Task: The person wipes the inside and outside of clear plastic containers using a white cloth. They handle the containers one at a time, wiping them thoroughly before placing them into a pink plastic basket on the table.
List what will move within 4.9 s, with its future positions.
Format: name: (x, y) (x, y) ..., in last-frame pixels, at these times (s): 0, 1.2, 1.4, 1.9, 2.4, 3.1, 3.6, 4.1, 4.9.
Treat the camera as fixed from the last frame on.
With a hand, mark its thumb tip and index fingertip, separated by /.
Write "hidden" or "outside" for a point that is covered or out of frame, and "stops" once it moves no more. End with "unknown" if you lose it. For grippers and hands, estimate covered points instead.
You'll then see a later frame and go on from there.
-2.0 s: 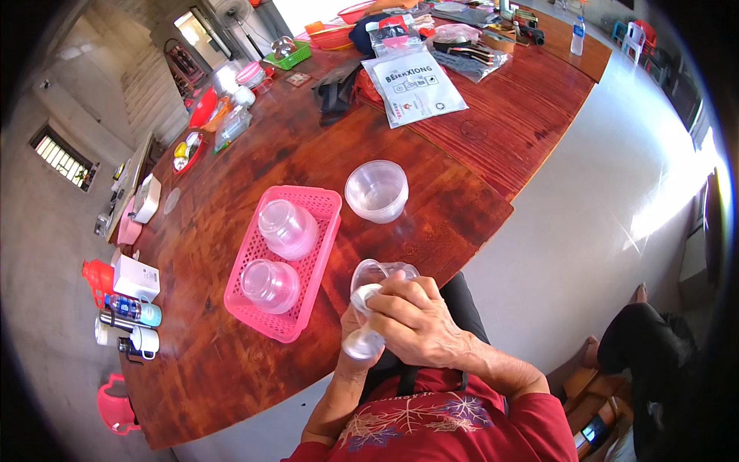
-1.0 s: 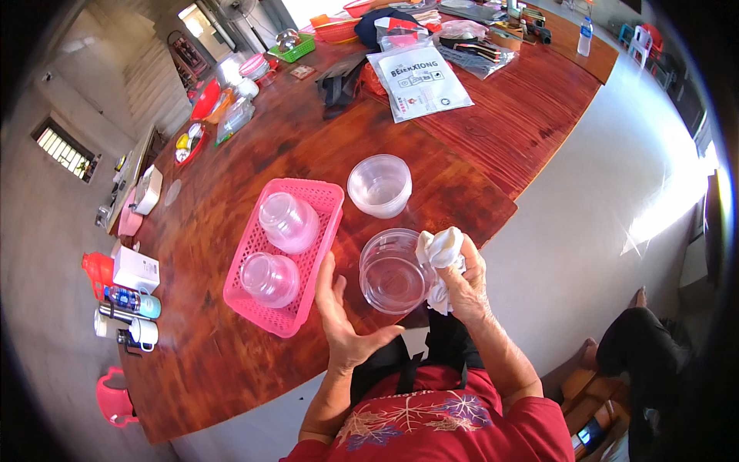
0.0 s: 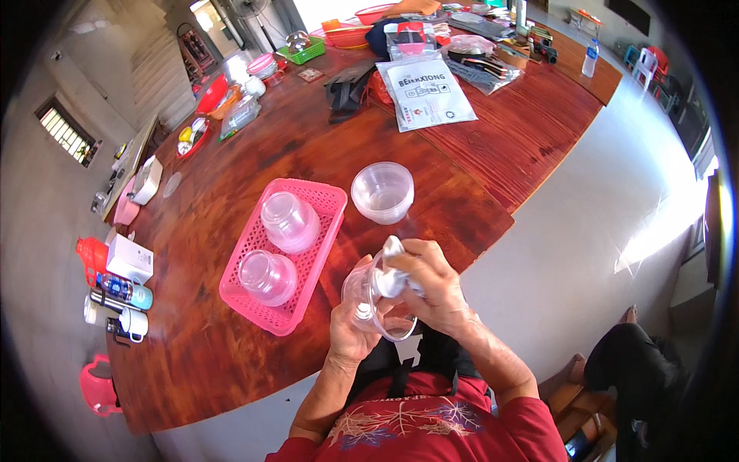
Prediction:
white cloth: (390, 275) (392, 282) (390, 296) (376, 286) (414, 327) (413, 253) (423, 325) (415, 268) (418, 261)
clear plastic container: (380, 300) (384, 294) (387, 296) (387, 297) (397, 294) (395, 306) (395, 295) (252, 262) (267, 275)
left hand: (346, 300)/(373, 261) (350, 285)/(378, 258) (355, 289)/(377, 260) (346, 275)/(386, 261) (385, 292)/(382, 261) (367, 296)/(387, 267) (392, 307)/(375, 261) (276, 267)/(235, 235) (286, 272)/(248, 239)
right hand: (398, 288)/(394, 261) (402, 302)/(403, 278) (387, 300)/(392, 286) (390, 311)/(385, 290) (417, 326)/(405, 315) (416, 269)/(418, 246) (433, 327)/(420, 315) (422, 261)/(416, 253) (424, 255)/(422, 243)

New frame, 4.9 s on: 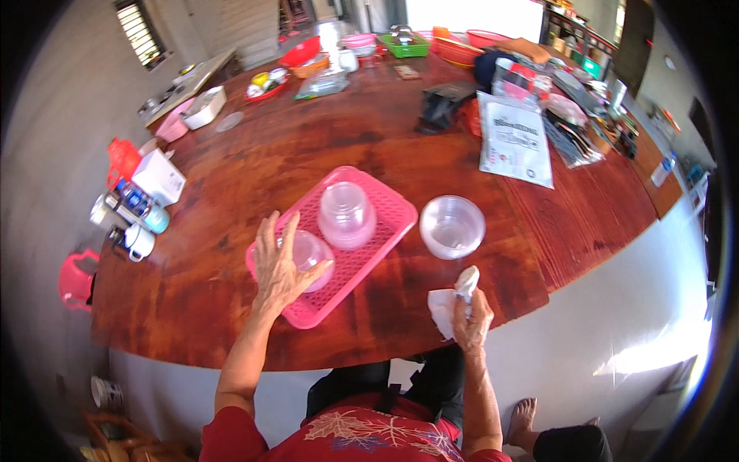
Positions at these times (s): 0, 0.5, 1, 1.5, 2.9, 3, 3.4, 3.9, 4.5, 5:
white cloth: (453, 303) (459, 300) (455, 296) (454, 295) (414, 295) (402, 310) (411, 278) (431, 283) (420, 309) (415, 333)
clear plastic container: (451, 225) (449, 221) (450, 221) (449, 197) (408, 315) (405, 314) (414, 319) (416, 319) (402, 324) (417, 309)
left hand: (324, 263)/(301, 216) (445, 257)/(449, 243) (452, 249)/(448, 245) (446, 231)/(448, 228) (415, 334)/(420, 316) (409, 342)/(419, 326) (415, 350)/(424, 330) (418, 353)/(429, 327) (399, 338)/(413, 304) (402, 323)/(409, 290)
right hand: (461, 299)/(463, 287) (465, 299)/(471, 286) (458, 299)/(469, 287) (457, 297)/(468, 286) (410, 317)/(421, 289) (405, 330)/(415, 301) (419, 290)/(417, 272) (438, 302)/(441, 276) (420, 323)/(433, 299) (415, 348)/(423, 330)

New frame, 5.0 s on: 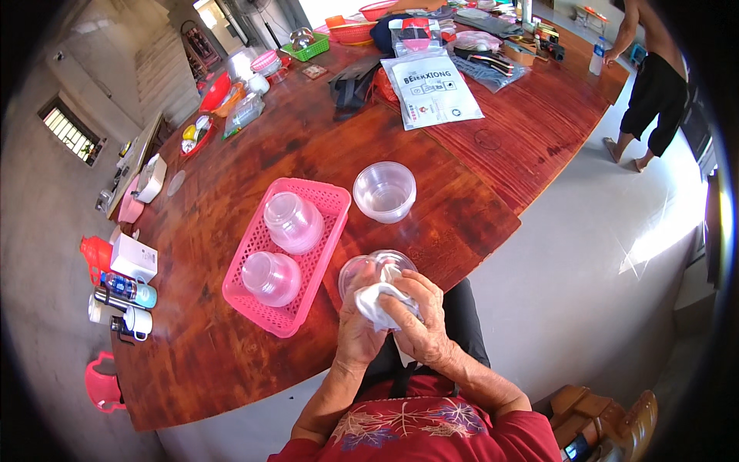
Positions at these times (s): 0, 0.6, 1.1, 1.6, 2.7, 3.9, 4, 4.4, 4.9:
white cloth: (381, 304) (371, 307) (409, 288) (362, 322) (403, 279) (389, 294) (371, 307) (398, 297) (371, 327)
clear plastic container: (378, 281) (383, 282) (411, 318) (381, 304) (400, 312) (386, 309) (380, 313) (391, 320) (383, 311)
left hand: (368, 299)/(366, 266) (401, 332)/(400, 300) (416, 344)/(423, 322) (407, 335)/(398, 302) (413, 346)/(410, 317) (406, 336)/(400, 310) (402, 331)/(395, 303) (412, 349)/(408, 322) (406, 349)/(400, 321)
right hand: (390, 318)/(382, 298) (399, 311)/(382, 290) (413, 290)/(394, 276) (383, 325)/(366, 307) (399, 287)/(383, 258) (385, 298)/(385, 268) (375, 321)/(375, 292) (394, 306)/(388, 270) (383, 333)/(373, 306)

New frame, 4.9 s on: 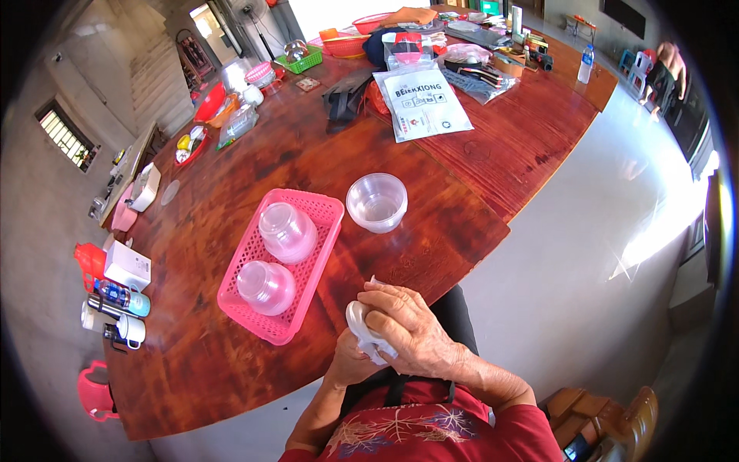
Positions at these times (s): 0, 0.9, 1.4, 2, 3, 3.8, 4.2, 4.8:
white cloth: (366, 331) (413, 287) (388, 338) (409, 303) (445, 290) (416, 347) (392, 326) (392, 333)
clear plastic container: (378, 316) (380, 317) (384, 294) (372, 298) (390, 294) (397, 300) (396, 305) (391, 307)
left hand: (401, 354)/(394, 326) (389, 357)/(379, 307) (381, 314)/(373, 286) (382, 317)/(374, 285) (338, 289)/(369, 274) (364, 296)/(381, 274) (374, 291)/(389, 271) (371, 293)/(383, 275)
right hand: (378, 338)/(368, 310) (406, 296)/(406, 259) (388, 346)/(389, 324) (400, 313)/(406, 284) (441, 299)/(440, 270) (411, 348)/(400, 324) (400, 328)/(380, 306) (396, 334)/(377, 318)

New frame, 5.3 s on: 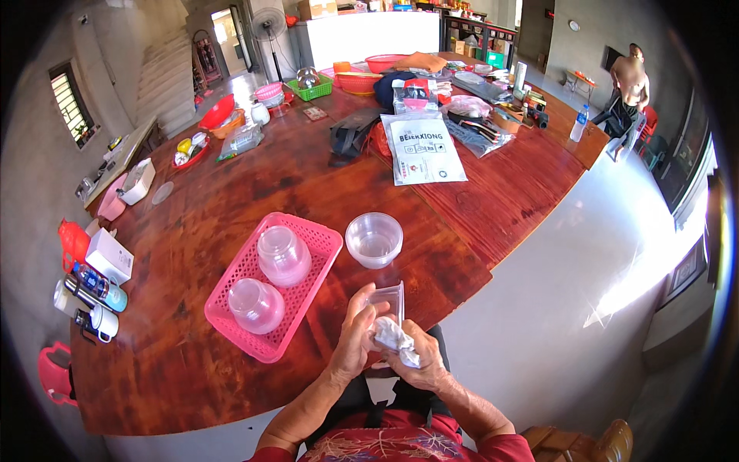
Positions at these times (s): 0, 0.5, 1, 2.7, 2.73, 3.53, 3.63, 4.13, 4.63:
white cloth: (395, 340) (404, 334) (407, 347) (378, 348) (377, 348) stops
clear plastic container: (385, 314) (394, 312) (397, 318) (381, 326) (382, 325) (382, 338) (384, 340) (378, 341) (378, 344)
left hand: (366, 301)/(367, 280) (341, 154)/(312, 141) (393, 324)/(385, 284) (373, 307)/(381, 290) (370, 306)/(382, 292) (357, 317)/(380, 307) (359, 319)/(378, 306) (358, 325)/(373, 309) (357, 326)/(374, 313)
right hand: (384, 355)/(386, 332) (396, 347)/(401, 329) (389, 358)/(392, 335) (387, 366)/(367, 331) (390, 371)/(367, 337) (372, 365)/(361, 342) (375, 358)/(367, 333) stops

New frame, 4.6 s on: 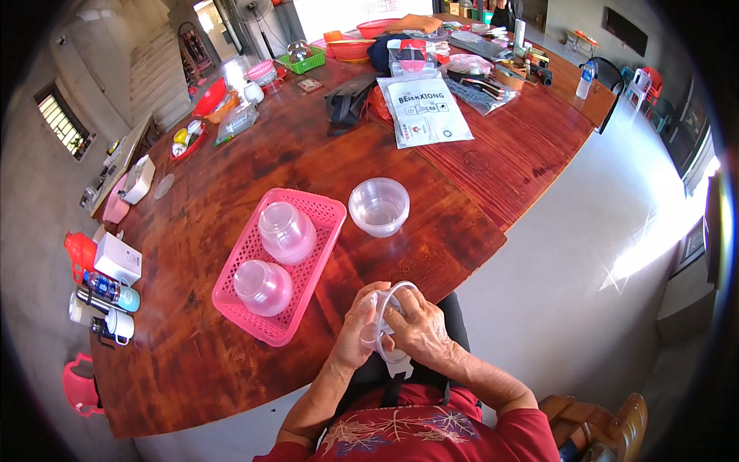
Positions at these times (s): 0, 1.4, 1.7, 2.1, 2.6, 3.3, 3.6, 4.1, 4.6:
white cloth: (385, 327) (400, 356) (386, 336) (373, 311) (406, 306) (402, 296) (395, 326) (399, 356) (385, 337)
left hand: (366, 302)/(383, 285) (350, 300)/(371, 277) (356, 307)/(378, 281) (353, 299)/(382, 283) (394, 348)/(382, 289) (353, 331)/(371, 280) (357, 317)/(366, 280) (382, 332)/(382, 286) (347, 309)/(374, 282)
right hand: (390, 332)/(382, 306) (411, 359)/(390, 336) (392, 347)/(384, 325) (385, 343)/(373, 306) (399, 310)/(401, 284) (406, 306)/(410, 272) (408, 337)/(401, 304) (399, 362)/(379, 344) (387, 356)/(375, 314)

